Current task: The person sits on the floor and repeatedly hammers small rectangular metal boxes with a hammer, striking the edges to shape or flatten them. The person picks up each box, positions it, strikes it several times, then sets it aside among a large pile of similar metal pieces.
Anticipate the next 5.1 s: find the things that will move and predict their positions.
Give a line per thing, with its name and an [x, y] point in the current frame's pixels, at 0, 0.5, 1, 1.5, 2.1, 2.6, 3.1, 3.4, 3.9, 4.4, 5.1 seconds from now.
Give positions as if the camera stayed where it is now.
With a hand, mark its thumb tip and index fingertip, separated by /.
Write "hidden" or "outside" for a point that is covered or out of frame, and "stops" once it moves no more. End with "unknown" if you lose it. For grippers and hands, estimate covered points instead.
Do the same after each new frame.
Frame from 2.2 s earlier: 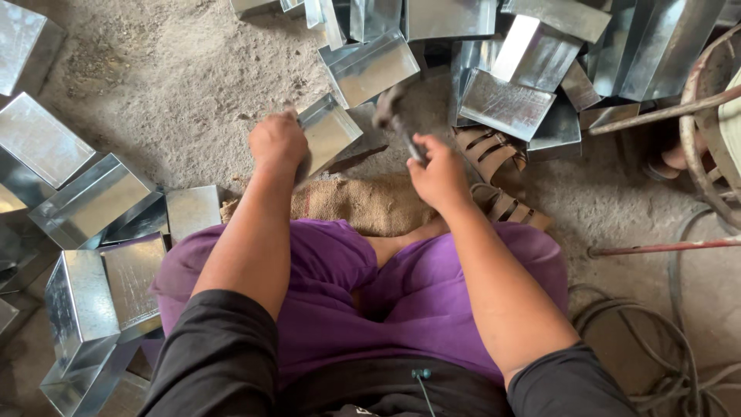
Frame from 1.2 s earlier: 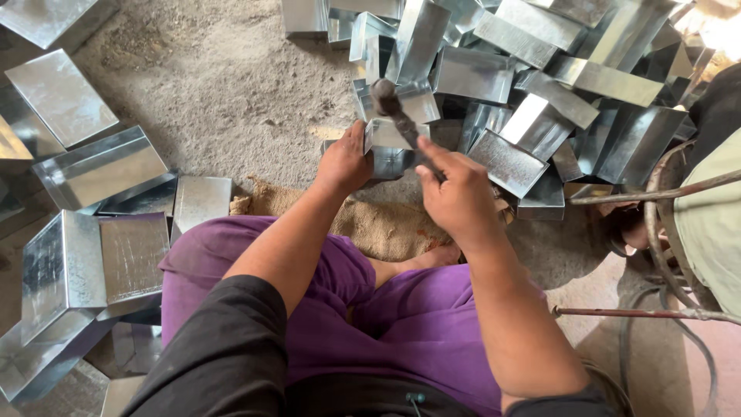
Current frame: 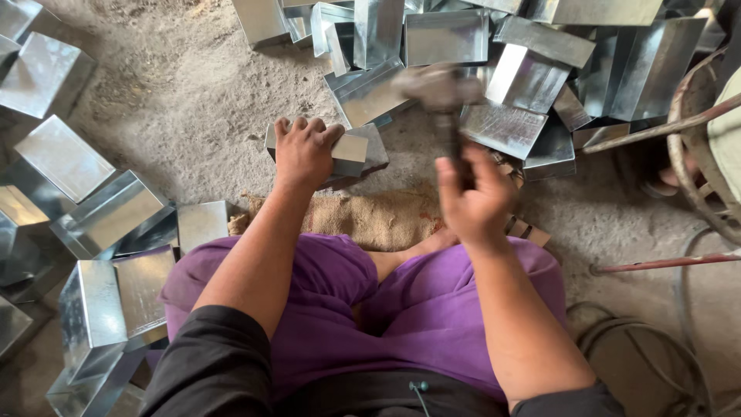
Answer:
ball-peen hammer: [447, 122] [396, 143] [412, 135] [401, 139] [452, 108] [418, 127] [463, 98] [592, 76] [422, 83] [406, 129] [459, 110]
small rectangular sheet-metal box: [321, 152] [318, 151] [325, 153] [324, 162] [315, 152] [317, 149] [349, 142] [355, 142] [320, 149] [318, 145] [325, 155]
left hand: [328, 143]/[340, 133] [326, 142]/[339, 130] [334, 153]/[316, 119] [299, 177]/[297, 113] [326, 154]/[328, 132] [325, 149]/[330, 131] [327, 139]/[328, 120] [329, 139]/[330, 118] [320, 138]/[326, 117] [329, 140]/[336, 127] [332, 195]/[319, 127]
right hand: [442, 163]/[453, 142] [406, 171]/[415, 152] [415, 168]/[424, 151] [410, 173]/[419, 155] [451, 163]/[462, 145] [421, 168]/[432, 152] [459, 159]/[480, 127] [523, 156]/[549, 143] [432, 136]/[450, 105] [413, 162]/[421, 140] [452, 158]/[469, 130]

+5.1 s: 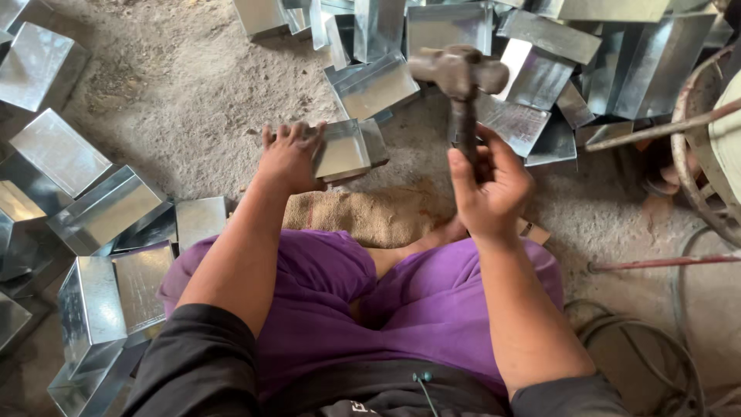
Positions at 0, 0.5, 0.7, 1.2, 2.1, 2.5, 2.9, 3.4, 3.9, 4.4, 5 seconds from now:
ball-peen hammer: [463, 107] [605, 144] [389, 137] [399, 143] [421, 126] [404, 124] [403, 126] [383, 155] [423, 122] [419, 120] [392, 141]
small rectangular sheet-metal box: [325, 152] [308, 164] [307, 165] [316, 170] [318, 146] [320, 150] [322, 150] [313, 142] [323, 140] [319, 140] [316, 140]
left hand: [332, 192]/[319, 123] [309, 156]/[279, 132] [313, 160]/[279, 132] [319, 180]/[288, 125] [349, 144]/[321, 107] [352, 150]/[332, 113] [350, 149]/[333, 113] [339, 135]/[317, 103] [318, 162]/[314, 108] [339, 184]/[319, 104] [333, 183]/[313, 102]
right hand: [455, 154]/[472, 126] [505, 179]/[518, 164] [397, 170]/[406, 146] [404, 173]/[415, 152] [427, 162]/[437, 143] [409, 157]/[419, 146] [409, 159]/[417, 146] [400, 181]/[406, 163] [427, 159]/[434, 147] [425, 157]/[434, 145] [409, 172]/[417, 156]

